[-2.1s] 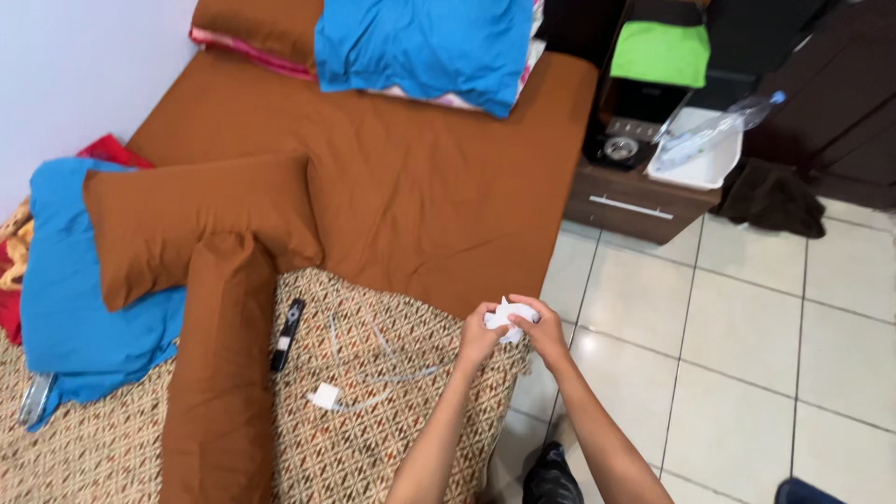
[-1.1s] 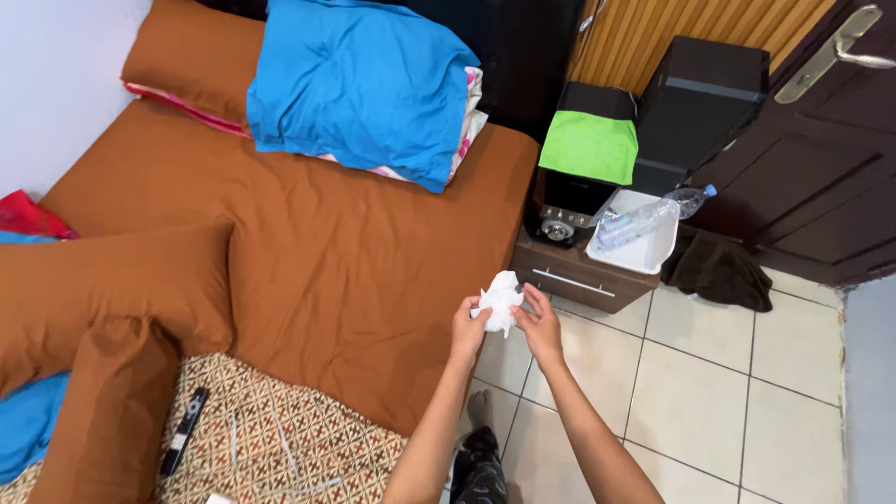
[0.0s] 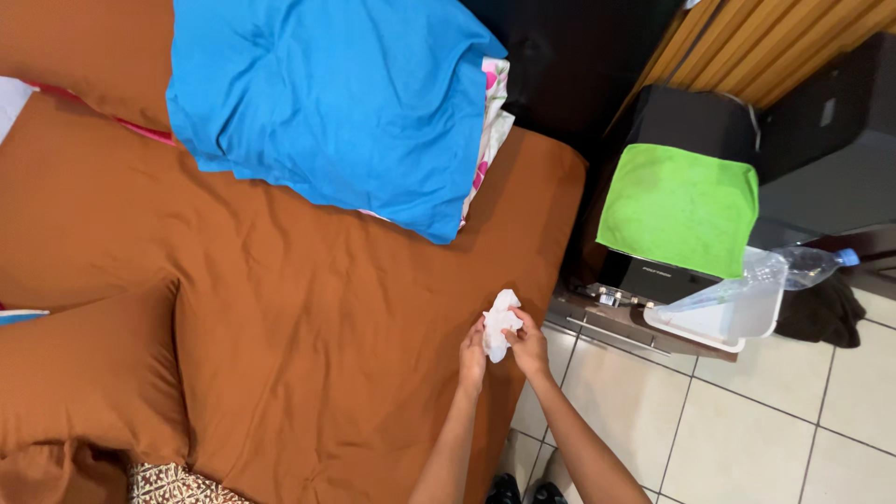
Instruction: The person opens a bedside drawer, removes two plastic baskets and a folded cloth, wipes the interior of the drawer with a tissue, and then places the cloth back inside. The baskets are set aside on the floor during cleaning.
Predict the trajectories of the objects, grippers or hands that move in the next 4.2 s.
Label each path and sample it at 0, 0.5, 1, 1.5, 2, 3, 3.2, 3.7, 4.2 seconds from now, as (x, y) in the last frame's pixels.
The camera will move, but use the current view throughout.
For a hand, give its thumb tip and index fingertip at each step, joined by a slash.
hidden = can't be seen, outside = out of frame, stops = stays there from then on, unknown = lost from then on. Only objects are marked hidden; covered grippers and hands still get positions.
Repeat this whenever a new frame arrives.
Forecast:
crumpled white tissue: (500, 323) (500, 324) (473, 330) stops
wooden drawer with metal handle: (616, 333) (616, 333) (616, 333) (616, 333) (616, 333) (604, 365) (605, 368) (604, 381) (596, 393)
left hand: (477, 326)/(485, 314) (476, 323)/(476, 311) (562, 355)/(569, 337) (618, 379)/(627, 365) (586, 359)/(599, 357) (601, 379)/(605, 371) (605, 378)/(612, 369) (604, 381)/(600, 376) (602, 397)/(592, 398)
right hand: (502, 328)/(509, 304) (514, 324)/(524, 304) (605, 358)/(610, 339) (673, 391)/(673, 374) (648, 383)/(637, 376) (613, 375)/(617, 371) (607, 380)/(613, 375) (623, 410)/(619, 400) (613, 408)/(613, 411)

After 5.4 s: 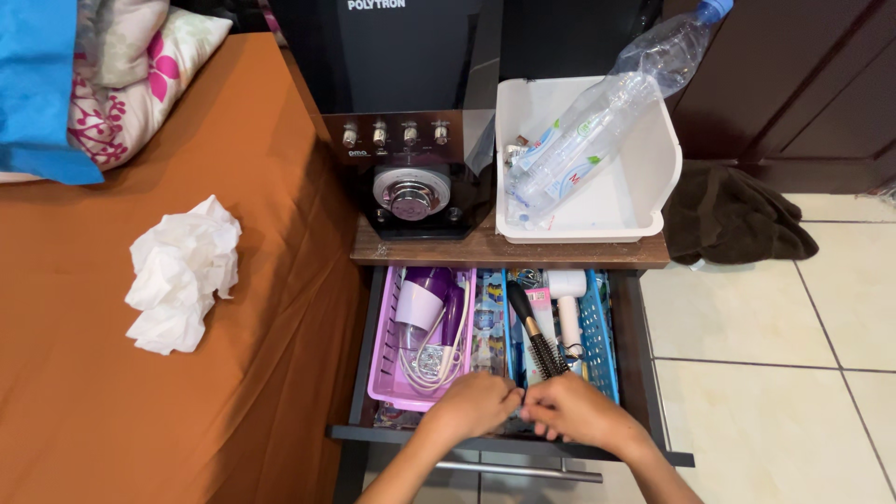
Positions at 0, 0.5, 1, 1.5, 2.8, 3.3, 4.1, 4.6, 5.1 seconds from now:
blue plastic basket of toiletries: (560, 333) (560, 333) (560, 333) (560, 333) (562, 346) (587, 388) (837, 500) (872, 408) (750, 361)
black round hairbrush: (536, 336) (538, 339) (543, 334) (542, 324) (511, 351) (520, 357) (661, 421) (762, 377) (704, 360)
left hand: (522, 392)/(510, 404) (520, 324)/(518, 318) (519, 324)/(518, 319) (542, 317)/(545, 320) (523, 333)/(494, 295) (534, 342)/(509, 319) (650, 430)/(657, 395) (749, 397)/(753, 363) (699, 363)/(712, 319)
right hand: (524, 412)/(529, 422) (528, 349)/(551, 305) (543, 347)/(551, 326) (547, 333)/(555, 315) (597, 349)/(604, 317) (610, 360)/(617, 336) (778, 423)/(765, 395) (876, 422)/(881, 402) (766, 387)/(770, 375)

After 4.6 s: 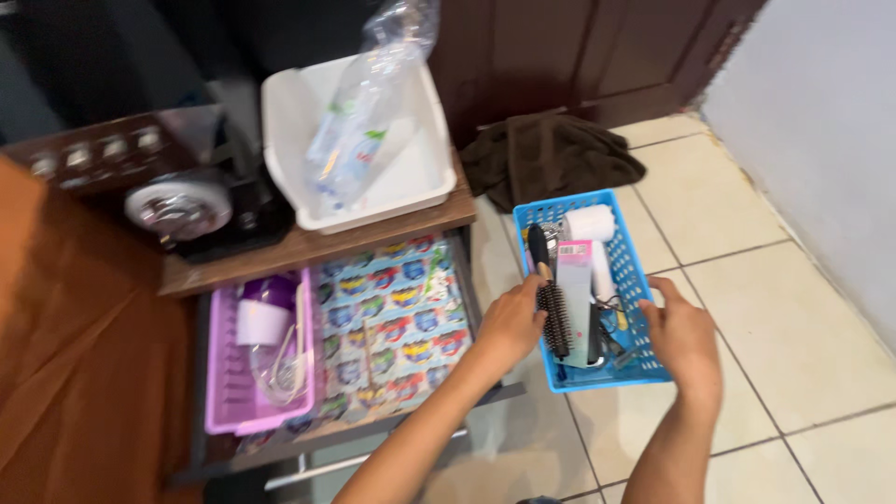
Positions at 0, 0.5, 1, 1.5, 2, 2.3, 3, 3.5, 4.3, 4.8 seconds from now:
blue plastic basket of toiletries: (591, 290) (563, 288) (535, 303) (532, 313) (531, 300) stops
black round hairbrush: (549, 291) (531, 309) (521, 310) (512, 311) (503, 312) stops
green and silver foil packet: (440, 277) (440, 277) (440, 277) (440, 277) (440, 277) (440, 277) (443, 267) (441, 271) (401, 227) (402, 186)
left hand: (544, 312)/(541, 281) (537, 295)/(540, 253) (548, 269)/(533, 223) (548, 264)/(531, 215) (460, 249)/(474, 226) (405, 273)/(417, 257) (439, 292)/(414, 265) (435, 299)/(426, 286) (358, 245)/(359, 220) (249, 269)/(228, 235)
right hand: (643, 301)/(647, 283) (599, 299)/(602, 287) (567, 309)/(568, 298) (560, 320)/(563, 309) (535, 256)/(545, 236) (476, 253)/(477, 233) (449, 263)/(443, 246) (447, 267)/(440, 251) (397, 242)/(402, 214) (400, 191)/(404, 168)

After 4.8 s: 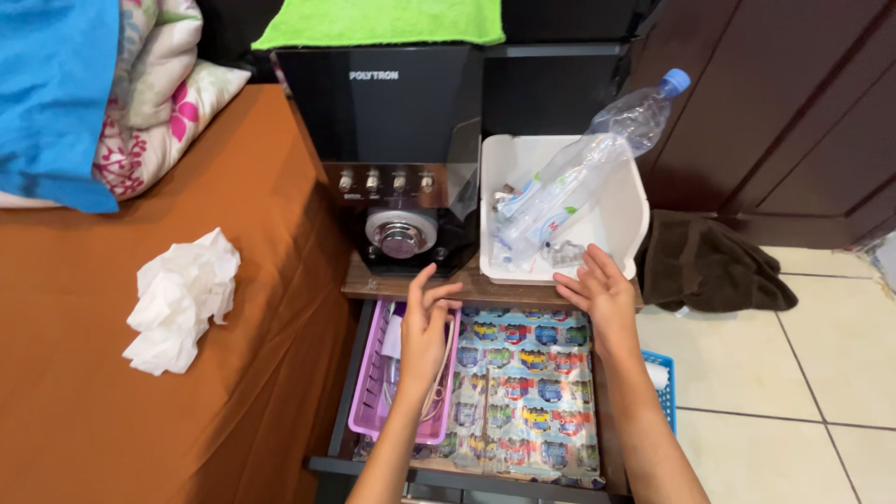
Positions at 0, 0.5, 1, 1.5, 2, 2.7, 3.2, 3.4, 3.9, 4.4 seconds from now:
purple plastic basket with hair dryer: (399, 374) (399, 374) (420, 370) (444, 375) (487, 402) (721, 416) (772, 419) (755, 427) (718, 445) (717, 449)
left hand: (441, 300)/(433, 266) (400, 333)/(401, 306) (376, 348)/(377, 317) (408, 357)/(393, 329) (432, 383)/(427, 345) (673, 419)/(671, 344) (737, 429)/(729, 385) (726, 433)/(715, 394) (701, 445)/(690, 418) (701, 456)/(685, 419)
right hand: (586, 269)/(590, 247) (479, 338)/(484, 307) (444, 381)/(467, 340) (477, 381)/(472, 364) (531, 390)/(521, 386) (812, 465)/(776, 413) (837, 464)/(841, 420) (814, 464)/(826, 436) (767, 475)/(776, 454) (760, 480)/(768, 460)

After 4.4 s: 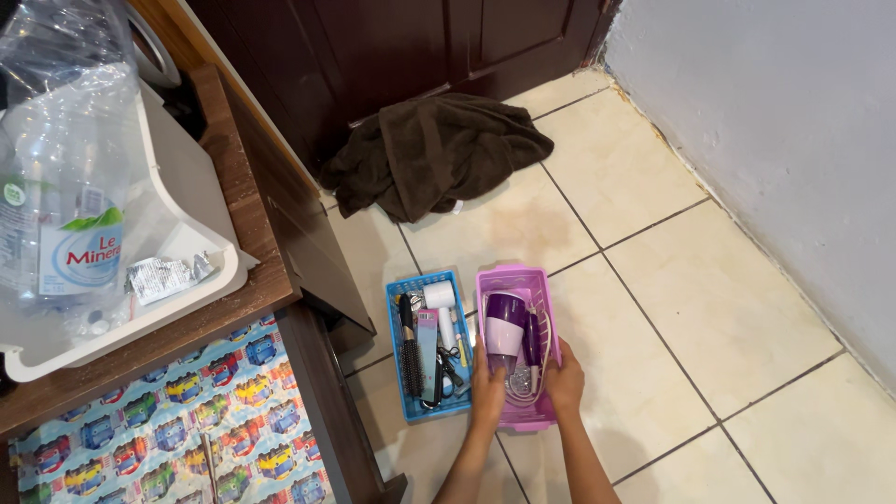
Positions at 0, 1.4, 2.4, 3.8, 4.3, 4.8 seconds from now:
crumpled white tissue: outside outside outside outside (209, 382) (341, 376)
purple plastic basket with hair dryer: (518, 346) (538, 343) stops
colourful cartoon-print liner cloth: (171, 434) (171, 434) (171, 434) (171, 434) (185, 493) (231, 461)
left hand: (501, 368)/(478, 337) outside unknown
right hand: (554, 361)/(557, 336) outside/(163, 445) outside outside (213, 359)/(234, 363) (289, 342)/(302, 340)

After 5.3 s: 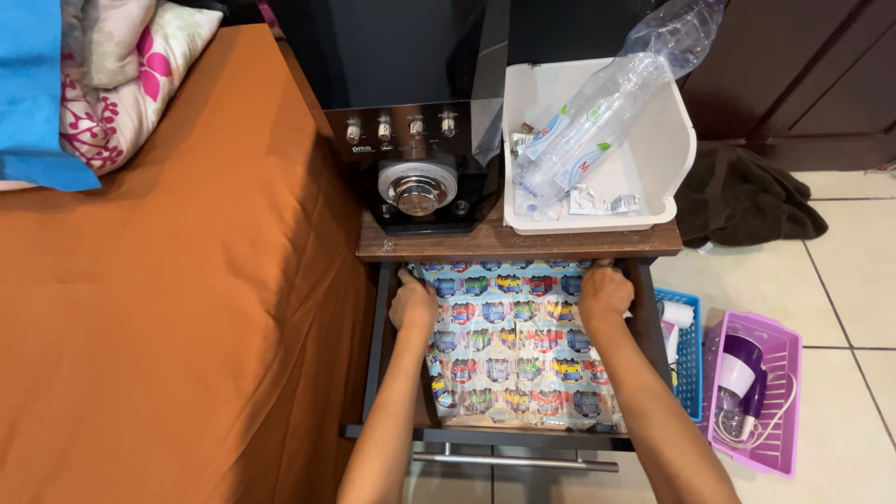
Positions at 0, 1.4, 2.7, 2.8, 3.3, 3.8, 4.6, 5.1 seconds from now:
crumpled white tissue: hidden (618, 314) outside outside outside outside outside outside
colourful cartoon-print liner cloth: (515, 344) (524, 365) outside outside outside outside outside outside
left hand: (430, 287)/(399, 273) (396, 334)/(395, 317) outside outside outside outside outside outside
right hand: (599, 273)/(609, 270) (626, 296)/(622, 290) outside outside outside outside/(620, 497) outside outside/(635, 503)

